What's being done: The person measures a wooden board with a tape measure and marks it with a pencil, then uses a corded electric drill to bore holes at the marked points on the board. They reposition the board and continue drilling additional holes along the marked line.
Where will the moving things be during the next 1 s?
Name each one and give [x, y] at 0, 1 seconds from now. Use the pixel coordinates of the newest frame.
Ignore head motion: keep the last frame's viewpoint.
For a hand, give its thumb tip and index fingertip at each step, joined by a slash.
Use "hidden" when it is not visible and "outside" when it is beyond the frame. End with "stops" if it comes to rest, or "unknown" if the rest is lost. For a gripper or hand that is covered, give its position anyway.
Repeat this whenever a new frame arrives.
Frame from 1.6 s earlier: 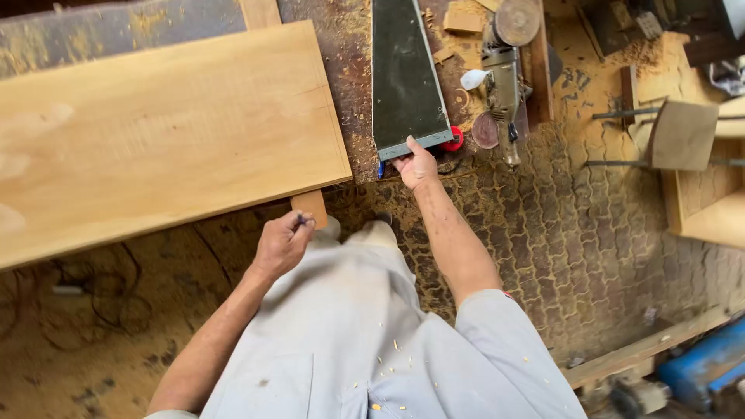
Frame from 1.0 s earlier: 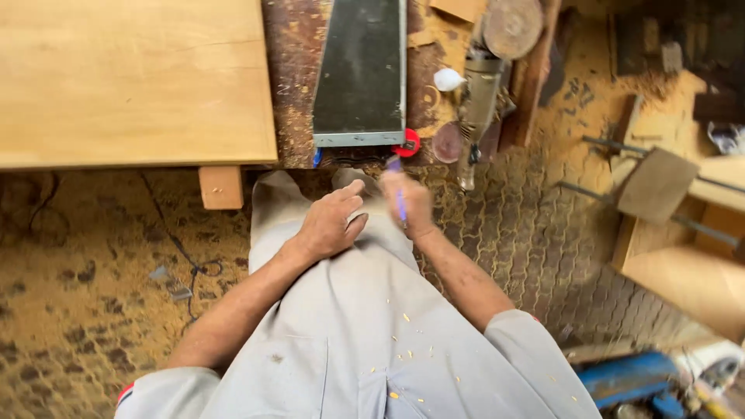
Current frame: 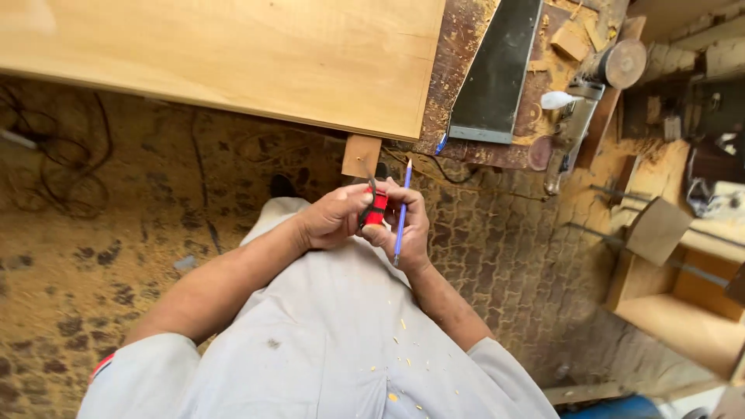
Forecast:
red tape measure: [375, 207] [334, 144]
blue pencil: [403, 213] [376, 186]
left hand: [368, 195]/[387, 192] [323, 159]/[320, 151]
right hand: [370, 228]/[392, 189] [353, 179]/[364, 175]

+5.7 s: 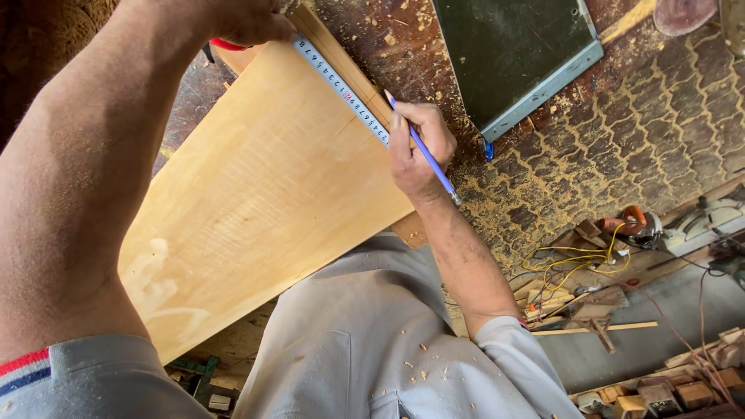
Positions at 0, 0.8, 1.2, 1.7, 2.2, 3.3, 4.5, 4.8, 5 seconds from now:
red tape measure: [231, 41] [243, 46] [258, 87] [355, 332] [348, 338] [259, 384] [27, 299] [17, 297] [20, 295]
blue pencil: [423, 148] [365, 100] [497, 149] [508, 229] [353, 336] [188, 360] [190, 362] [186, 355] [181, 354]
left hand: [286, 35]/[259, 16] [296, 38]/[270, 21] [302, 90]/[267, 88] [377, 308]/[369, 313] [349, 317]/[350, 324] [246, 371]/[255, 375] [43, 299]/[33, 297] [33, 299]/[22, 295] [39, 296]/[20, 293]
right hand: [400, 112]/[400, 105] [332, 64]/[330, 58] [477, 118]/[482, 104] [474, 205]/[472, 198] [339, 343]/[337, 338] [171, 362]/[172, 354] [175, 358]/[177, 352] [169, 350]/[177, 344] [167, 346]/[173, 341]

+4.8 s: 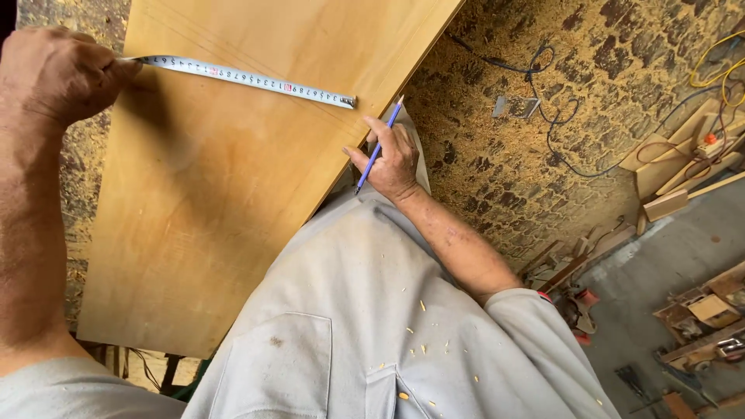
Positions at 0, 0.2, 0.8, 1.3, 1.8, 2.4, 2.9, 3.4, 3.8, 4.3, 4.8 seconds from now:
red tape measure: [107, 68] [111, 70] [131, 24] [150, 21] [153, 21] [150, 25] [154, 25] [158, 29] [151, 31] [151, 31] [124, 38]
blue pencil: [380, 145] [373, 142] [367, 142] [371, 143] [388, 147] [377, 155] [371, 142] [314, 109] [310, 105] [229, 63] [232, 55]
left hand: [131, 65]/[113, 76] [139, 71]/[110, 76] [155, 25]/[119, 31] [171, 23]/[140, 17] [168, 22]/[145, 18] [168, 27]/[143, 20] [172, 28]/[139, 26] [181, 27]/[143, 29] [177, 29]/[143, 17] [176, 27]/[131, 26] [132, 2]/[120, 14]
right hand: [348, 151]/[367, 117] [344, 143]/[363, 109] [343, 141]/[354, 126] [344, 142]/[355, 123] [374, 131]/[370, 127] [358, 136]/[358, 131] [349, 121]/[346, 114] [284, 87]/[282, 83] [282, 85]/[279, 78] [193, 34]/[191, 26] [196, 31]/[192, 24]

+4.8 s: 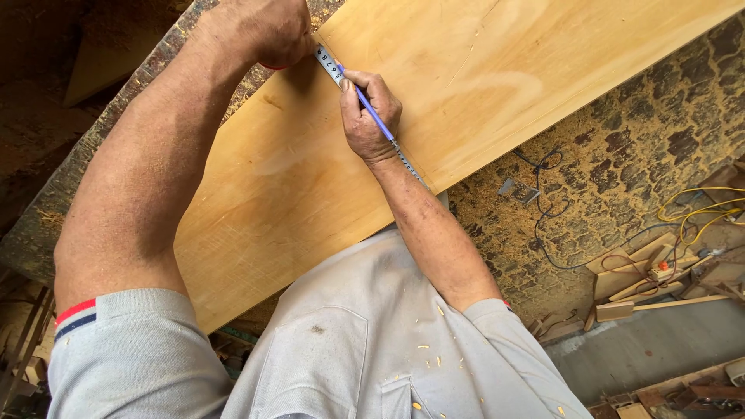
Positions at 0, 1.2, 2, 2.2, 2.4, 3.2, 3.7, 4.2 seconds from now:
red tape measure: [277, 61] [407, 311] [379, 384] [357, 394] [340, 387] [133, 379] [55, 382] outside
blue pencil: [368, 107] [464, 189] [348, 369] [318, 379] [269, 371] [190, 364] [217, 375] [178, 372]
left hand: [299, 37]/[282, 42] [408, 292]/[406, 301] [360, 383]/[371, 377] [340, 393]/[350, 386] [322, 385]/[333, 380] [124, 371]/[136, 368] [79, 373]/[64, 376] [36, 336]/[15, 336]
right hand: [348, 80]/[347, 74] [433, 188]/[429, 182] [337, 371]/[332, 368] [308, 383]/[303, 382] [261, 374]/[258, 371] [173, 355]/[173, 350] [212, 363]/[217, 354] [171, 361]/[183, 359]

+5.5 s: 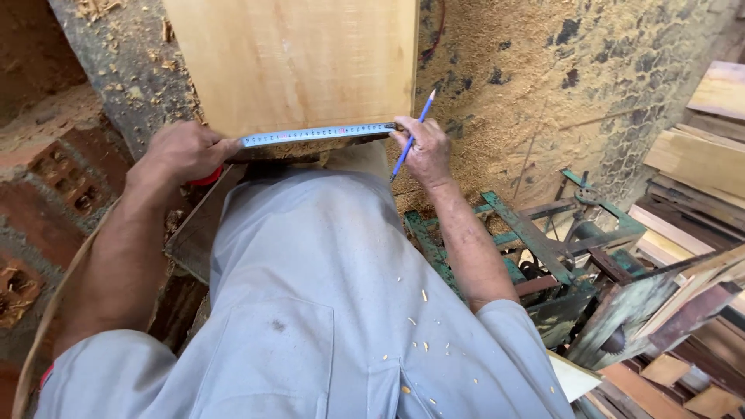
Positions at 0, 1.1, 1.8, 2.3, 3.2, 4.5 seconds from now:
blue pencil: [413, 135] [446, 138] [424, 133] [427, 135] [353, 141] [354, 146]
left hand: [240, 148]/[226, 153] [227, 145]/[212, 152] [224, 145]/[208, 149] [224, 145]/[210, 148] [229, 144]/[213, 153] [227, 143]/[215, 145]
right hand: [390, 133]/[396, 118] [431, 125]/[428, 101] [400, 127]/[399, 126] [401, 127]/[402, 126] [329, 135]/[325, 134] [329, 140]/[327, 137]

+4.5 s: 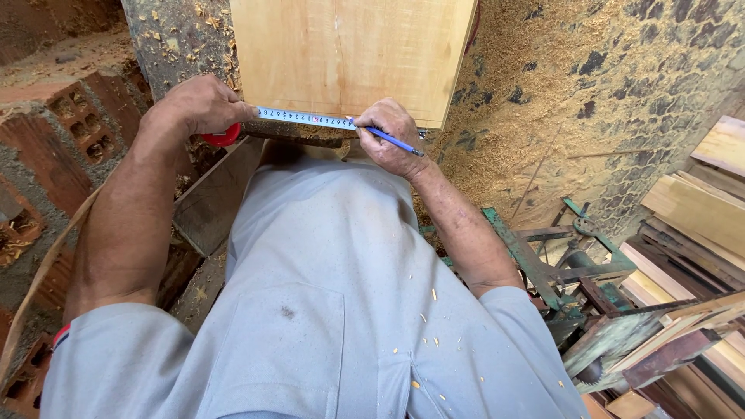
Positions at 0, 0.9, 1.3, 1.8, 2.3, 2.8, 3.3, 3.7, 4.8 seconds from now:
red tape measure: [221, 134] [224, 135] [226, 134] [247, 206] [248, 207] [313, 185] [543, 181] [611, 163] hidden
blue pencil: [387, 137] [329, 130] [316, 123] [314, 125] [313, 132] [520, 171] [576, 191] [632, 164] hidden
left hand: [256, 114]/[242, 114] [257, 115]/[241, 126] [257, 114]/[243, 120] [279, 190]/[258, 200] [277, 190]/[264, 196] [349, 171]/[332, 176] [571, 160]/[549, 162] [649, 144]/[623, 139] outside
right hand: [362, 127]/[361, 124] [300, 121]/[298, 117] [286, 116]/[284, 113] [286, 117]/[285, 115] [287, 126]/[285, 122] [508, 144]/[513, 131] [570, 183]/[555, 168] [633, 144]/[614, 147] unknown

